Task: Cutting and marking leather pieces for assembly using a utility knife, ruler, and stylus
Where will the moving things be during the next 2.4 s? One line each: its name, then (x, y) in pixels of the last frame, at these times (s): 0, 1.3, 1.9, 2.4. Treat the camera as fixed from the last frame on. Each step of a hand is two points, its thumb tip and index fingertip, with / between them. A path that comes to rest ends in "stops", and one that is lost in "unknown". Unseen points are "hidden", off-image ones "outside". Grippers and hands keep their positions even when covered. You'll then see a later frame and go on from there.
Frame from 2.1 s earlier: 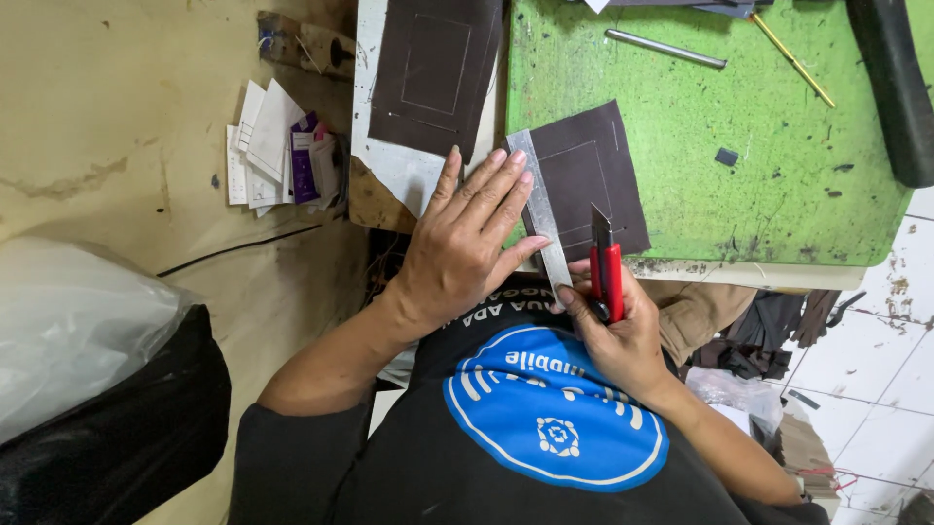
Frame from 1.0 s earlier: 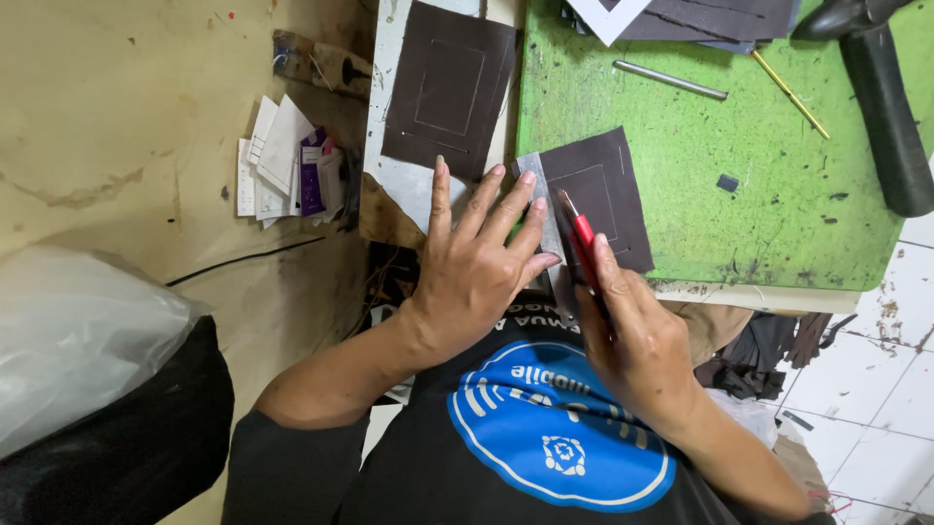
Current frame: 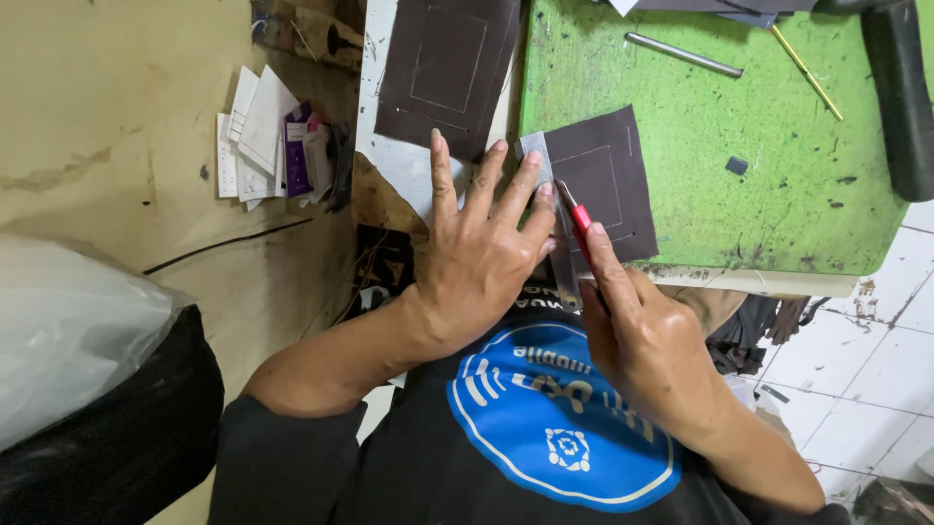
red utility knife: (587, 233) (602, 269) (769, 270) (769, 271)
steel ruler: (553, 219) (552, 218) (713, 203) (705, 208)
dark leather piece with marked rectangle: (595, 190) (597, 190) (653, 277) (591, 203)
left hand: (553, 238)/(551, 195) (569, 225)/(535, 161) (609, 272)/(631, 250) (585, 147)/(610, 101)
right hand: (589, 291)/(598, 229) (563, 303)/(582, 293) (702, 278)/(724, 265) (698, 282)/(717, 264)

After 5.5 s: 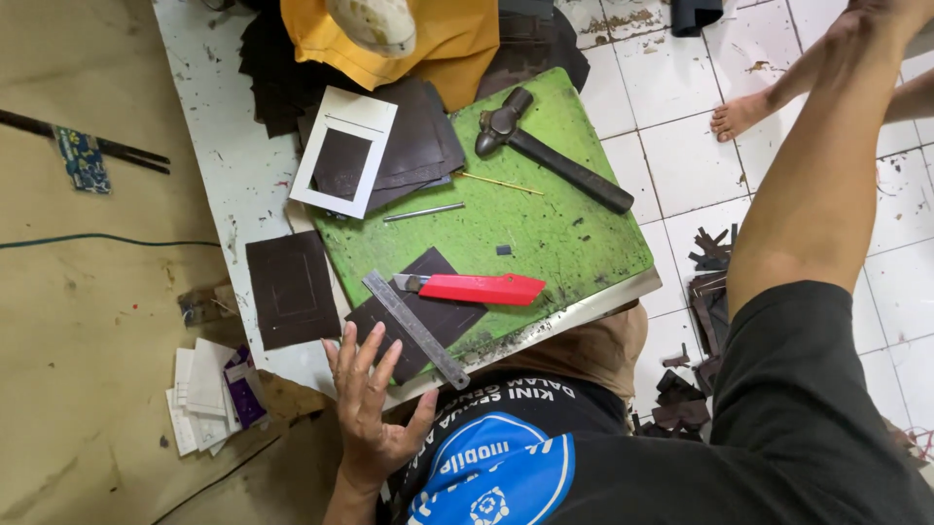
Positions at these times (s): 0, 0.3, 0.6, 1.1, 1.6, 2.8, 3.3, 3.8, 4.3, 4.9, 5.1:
red utility knife: (474, 287) (474, 287) (474, 287) (517, 346) (477, 399) (471, 399) (484, 368) (467, 360) (475, 356) (434, 359) (432, 359)
steel ruler: (416, 330) (416, 330) (416, 330) (416, 330) (409, 357) stops
left hand: (431, 389)/(401, 347) (430, 381)/(392, 341) (435, 375)/(385, 325) (420, 370)/(378, 326) (415, 371)/(379, 331) (424, 372)/(387, 325) (426, 371)/(388, 325) (443, 391)/(391, 323) (443, 391)/(393, 326) (442, 391)/(398, 332) (436, 385)/(397, 333)

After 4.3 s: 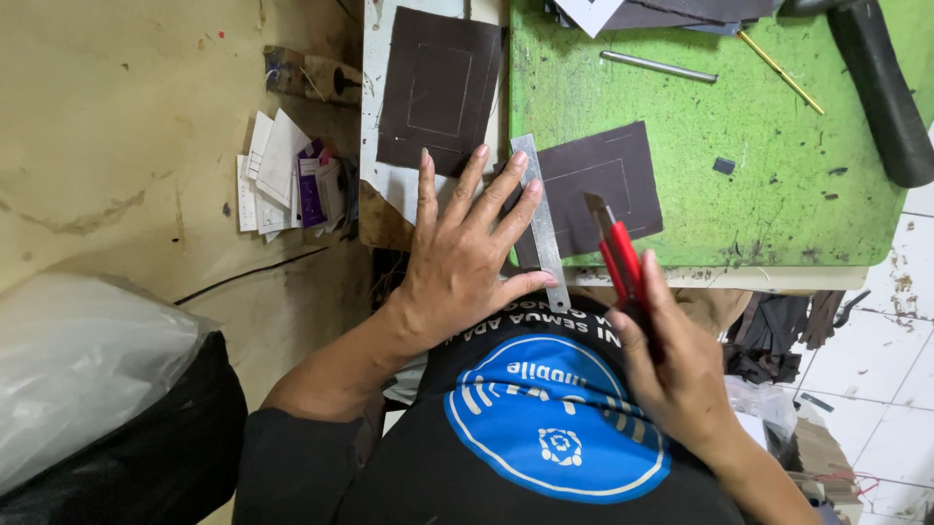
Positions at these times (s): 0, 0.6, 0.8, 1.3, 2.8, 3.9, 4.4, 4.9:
red utility knife: (623, 265) (582, 249) (578, 247) (576, 248) (784, 247) (780, 261) (594, 277) (595, 275)
steel ruler: (541, 223) (542, 224) (542, 224) (541, 222) (719, 190) (728, 200) (545, 224) (542, 223)
dark leather piece with marked rectangle: (584, 195) (584, 194) (583, 194) (585, 193) (578, 204) (569, 187) (574, 176) (574, 176)
left hand: (557, 283)/(540, 187) (556, 284)/(539, 197) (554, 275)/(538, 198) (547, 262)/(539, 197) (530, 220)/(520, 184) (543, 152)/(556, 96) (548, 248)/(529, 168) (544, 247)/(534, 176)
right hand: (617, 324)/(652, 261) (579, 305)/(594, 249) (579, 306)/(591, 249) (581, 318)/(589, 252) (712, 263)/(731, 262) (711, 286)/(729, 258) (555, 302)/(568, 274) (549, 300)/(563, 280)

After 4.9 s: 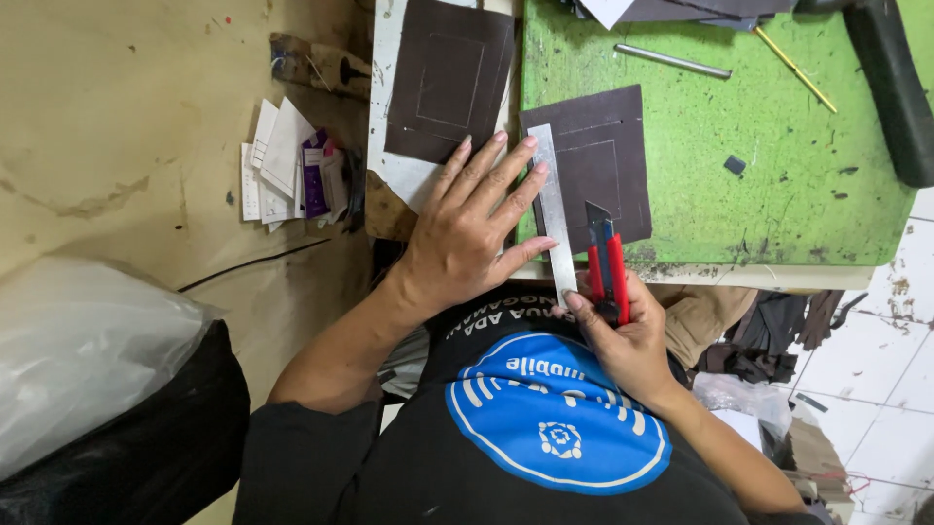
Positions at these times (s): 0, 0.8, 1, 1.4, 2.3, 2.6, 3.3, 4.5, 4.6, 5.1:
red utility knife: (607, 270) (605, 266) (606, 268) (605, 271) (610, 271) (609, 271) (607, 272) (615, 241) (606, 231) (591, 223)
right hand: (559, 294)/(573, 274) (561, 287)/(574, 272) (564, 290)/(576, 275) (558, 293)/(572, 275) (566, 289)/(581, 272) (564, 290)/(579, 273) (569, 300)/(577, 287) (605, 293)/(639, 238) (596, 286)/(626, 232) (585, 278)/(606, 224)

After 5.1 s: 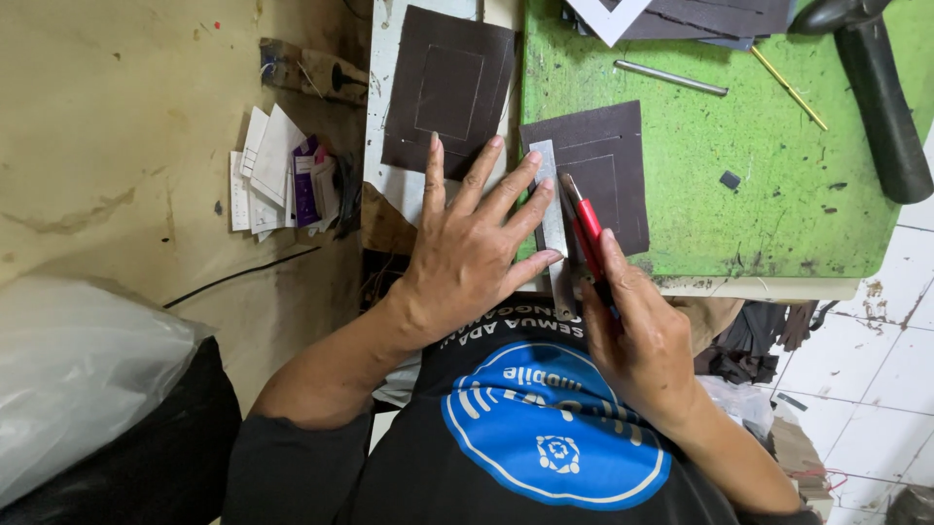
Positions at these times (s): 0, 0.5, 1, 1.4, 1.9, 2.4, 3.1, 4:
red utility knife: (591, 236) (588, 228) (591, 278) (596, 297) (610, 280) (762, 245) (741, 162) (789, 172)
steel ruler: (553, 230) (551, 227) (551, 229) (554, 231) (549, 239) (710, 179) (728, 146) (783, 201)
dark leather piece with marked rectangle: (588, 184) (585, 183) (584, 185) (586, 188) (578, 204) (585, 207) (603, 219) (657, 266)
left hand: (558, 257)/(551, 187) (554, 254)/(552, 190) (556, 256)/(553, 190) (557, 255)/(552, 191) (557, 249)/(544, 190) (542, 205)/(530, 183) (550, 202)/(539, 151) (609, 219)/(629, 181)
right hand: (585, 290)/(607, 238) (589, 289)/(600, 228) (593, 343)/(604, 280) (598, 363)/(609, 302) (565, 303)/(596, 305) (696, 257)/(731, 263) (716, 192)/(782, 174) (651, 215)/(663, 172)

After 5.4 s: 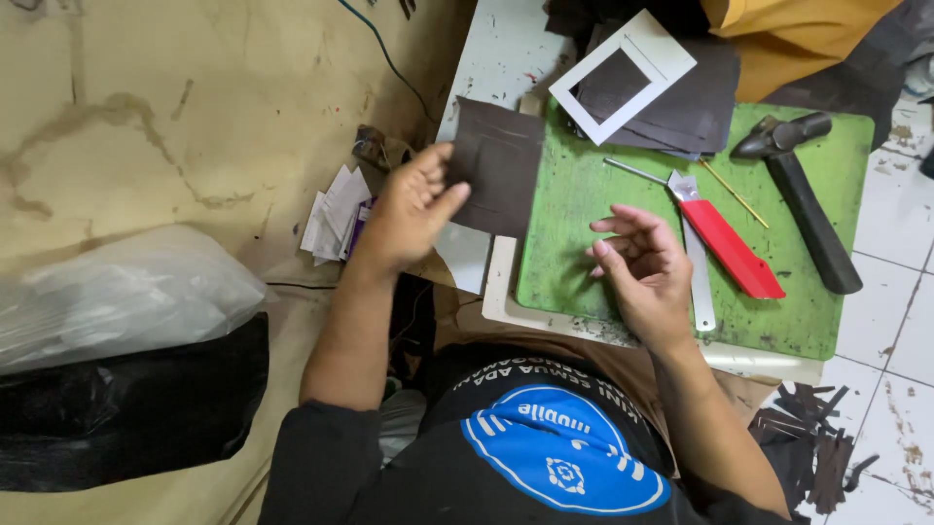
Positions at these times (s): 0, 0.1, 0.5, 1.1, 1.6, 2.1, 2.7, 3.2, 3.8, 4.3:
red utility knife: (727, 244) (727, 244) (727, 244) (754, 231) (776, 247) stops
white card template with window: (623, 77) (623, 77) (623, 77) (603, 225) (693, 246) (691, 222) (765, 242) (780, 255) (762, 261) (632, 267)
plain dark leather piece: (683, 99) (683, 99) (683, 99) (683, 99) (683, 99) (666, 83) (652, 239) (624, 266) (609, 258) (600, 245)
left hand: (454, 194)/(455, 156) (440, 183)/(431, 140) (564, 110)/(538, 67) (558, 187)/(572, 181) (667, 194)/(671, 195) (666, 79)/(656, 36) (630, 273)/(628, 276) (641, 297)/(645, 289) (623, 229)/(637, 212) (546, 279)/(546, 234)
right hand: (597, 246)/(615, 207) (596, 247)/(606, 216) (591, 251)/(589, 237) (745, 258)/(766, 230) (760, 271)/(735, 261) (725, 262)/(725, 253) (797, 285)/(801, 288) (815, 300)/(807, 311) (805, 294)/(814, 291) (680, 277)/(708, 240)

